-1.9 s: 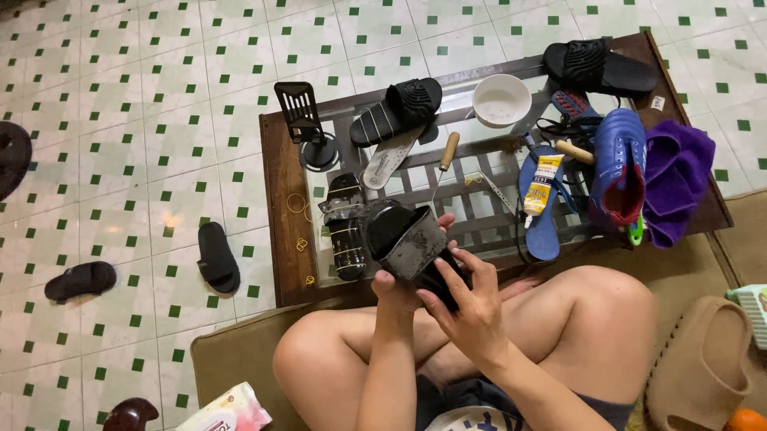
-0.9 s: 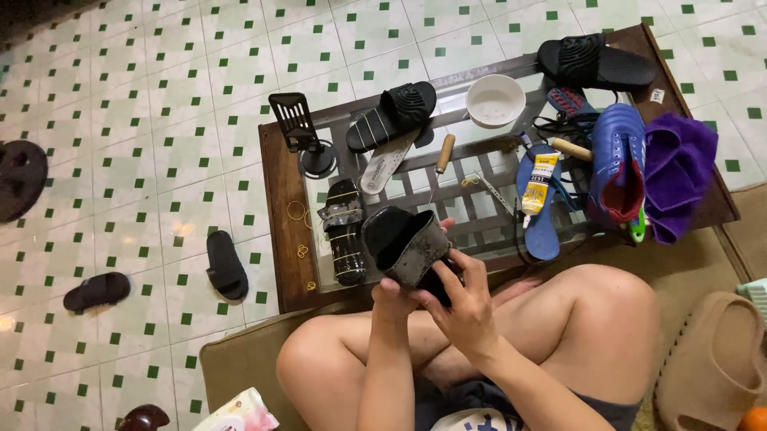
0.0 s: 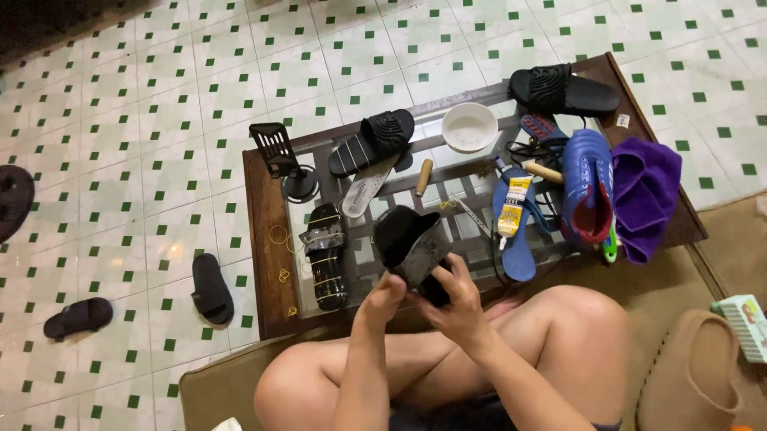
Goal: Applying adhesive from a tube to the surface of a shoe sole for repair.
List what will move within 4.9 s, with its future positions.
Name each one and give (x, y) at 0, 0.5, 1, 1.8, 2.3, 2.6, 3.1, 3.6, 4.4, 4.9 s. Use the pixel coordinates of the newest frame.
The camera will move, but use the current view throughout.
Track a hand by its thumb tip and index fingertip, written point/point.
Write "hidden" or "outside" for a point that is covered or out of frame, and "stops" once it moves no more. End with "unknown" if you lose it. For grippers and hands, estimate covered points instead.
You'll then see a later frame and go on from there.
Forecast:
black heeled sandal with grey strap: (415, 251) (423, 250) (388, 235) (400, 234) (396, 235) (397, 237) (401, 227) (412, 208) (405, 225) (405, 210)
left hand: (393, 282)/(412, 268) (424, 240)/(416, 242) (389, 234)/(384, 227) (408, 232)/(404, 226) (413, 229)/(406, 227) (410, 240)/(405, 233) (403, 231)/(398, 225) (382, 238)/(387, 221) (375, 238)/(386, 218) (379, 234)/(352, 209)
right hand: (417, 292)/(424, 270) (413, 268)/(422, 266) (437, 266)/(439, 239) (394, 233)/(400, 226) (388, 234)/(394, 224) (397, 234)/(400, 227) (408, 221)/(416, 221) (435, 195)/(434, 193) (424, 227)/(427, 210) (468, 199)/(468, 190)

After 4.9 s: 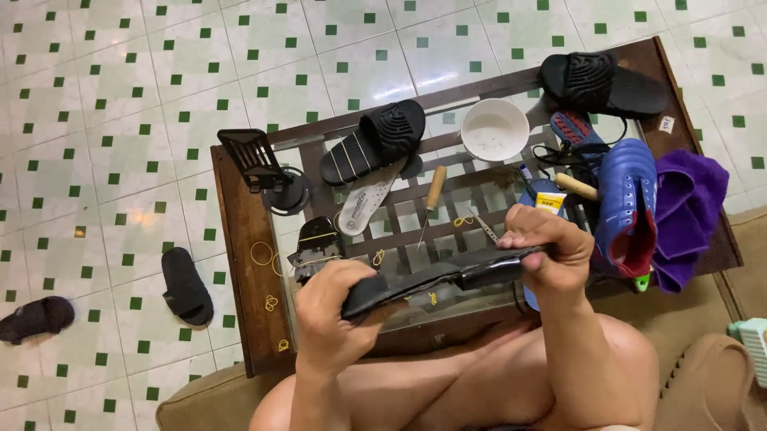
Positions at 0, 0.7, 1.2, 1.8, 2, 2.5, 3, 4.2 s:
black heeled sandal with grey strap: (441, 275) (436, 263) (430, 268) (428, 271) (429, 278) (422, 283) (403, 281) (381, 274)
left hand: (409, 302)/(374, 275) (403, 315)/(374, 268) (407, 344)/(390, 277) (394, 312)/(363, 273) (397, 313)/(365, 285) (400, 314)/(361, 296) (365, 322)/(327, 248) (381, 287)/(367, 269)
right hand: (524, 265)/(521, 249) (522, 228)/(516, 223) (498, 211)/(492, 213) (516, 235)/(504, 227) (514, 236)/(501, 230) (503, 238)/(490, 234) (490, 277)/(482, 263) (451, 282)/(442, 271)

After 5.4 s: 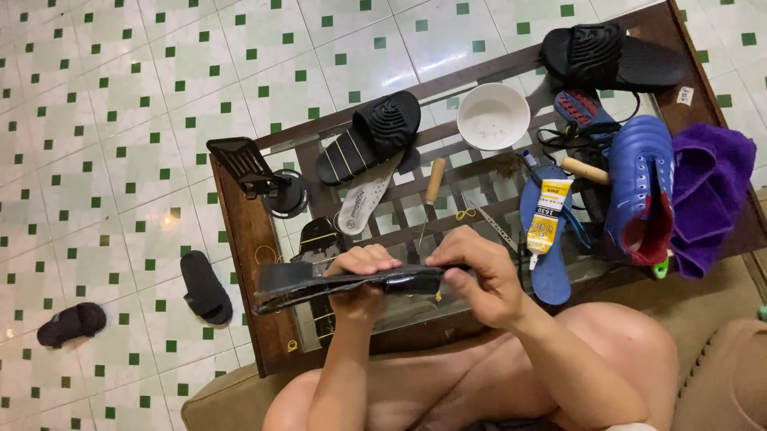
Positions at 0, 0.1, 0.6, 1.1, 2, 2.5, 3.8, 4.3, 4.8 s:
black heeled sandal with grey strap: (357, 283) (364, 283) (395, 295) (408, 295) (425, 288) (427, 284) (421, 285) (432, 296) (429, 293)
left hand: (385, 291)/(373, 277) (394, 287)/(380, 275) (432, 295)/(425, 280) (439, 287)/(437, 273) (438, 283)/(433, 262) (441, 284)/(434, 260) (434, 288)/(429, 264) (456, 311)/(437, 266) (440, 312)/(426, 262)
right hand: (445, 276)/(429, 263) (445, 283)/(425, 260) (422, 304)/(418, 274) (416, 310)/(428, 262) (425, 313)/(423, 252) (431, 305)/(423, 252) (449, 306)/(417, 251) (420, 320)/(426, 272) (432, 310)/(427, 268)

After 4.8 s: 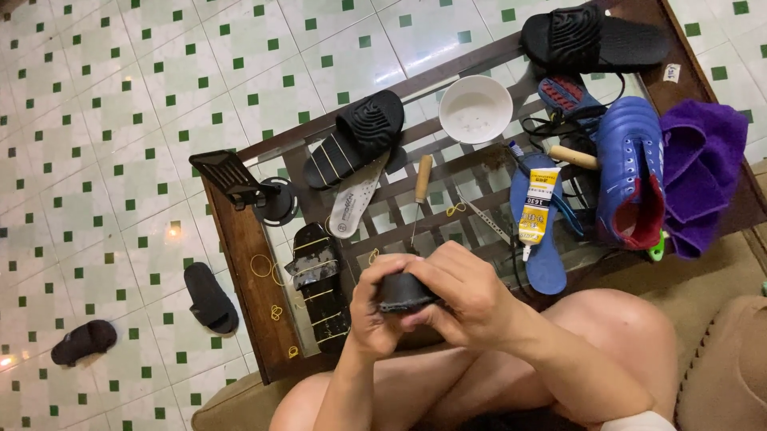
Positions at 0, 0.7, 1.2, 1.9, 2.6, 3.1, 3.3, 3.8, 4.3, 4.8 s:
black heeled sandal with grey strap: (407, 295) (399, 290) (400, 275) (386, 277) (407, 301) (397, 305) (400, 307) (417, 317) (418, 315) (416, 305)
yellow and white glue tube: (537, 206) (537, 206) (537, 206) (537, 206) (537, 206) (537, 206) (531, 202) (517, 194) (406, 248) (384, 242)
left hand: (421, 312)/(405, 263) (405, 312)/(383, 270) (352, 315)/(365, 244) (374, 271)/(357, 233) (337, 260)/(380, 252) (322, 257)/(362, 258) (329, 253)/(368, 256) (358, 247)/(396, 258) (363, 242)/(402, 249) (343, 248)/(383, 247)
right hand: (410, 312)/(401, 270) (401, 315)/(406, 270) (416, 297)/(414, 271) (389, 278)/(386, 257) (381, 293)/(382, 273) (535, 197)/(567, 216) (525, 204)/(551, 216) (523, 199)/(528, 188) (432, 241)/(428, 242) (438, 256)/(444, 257)

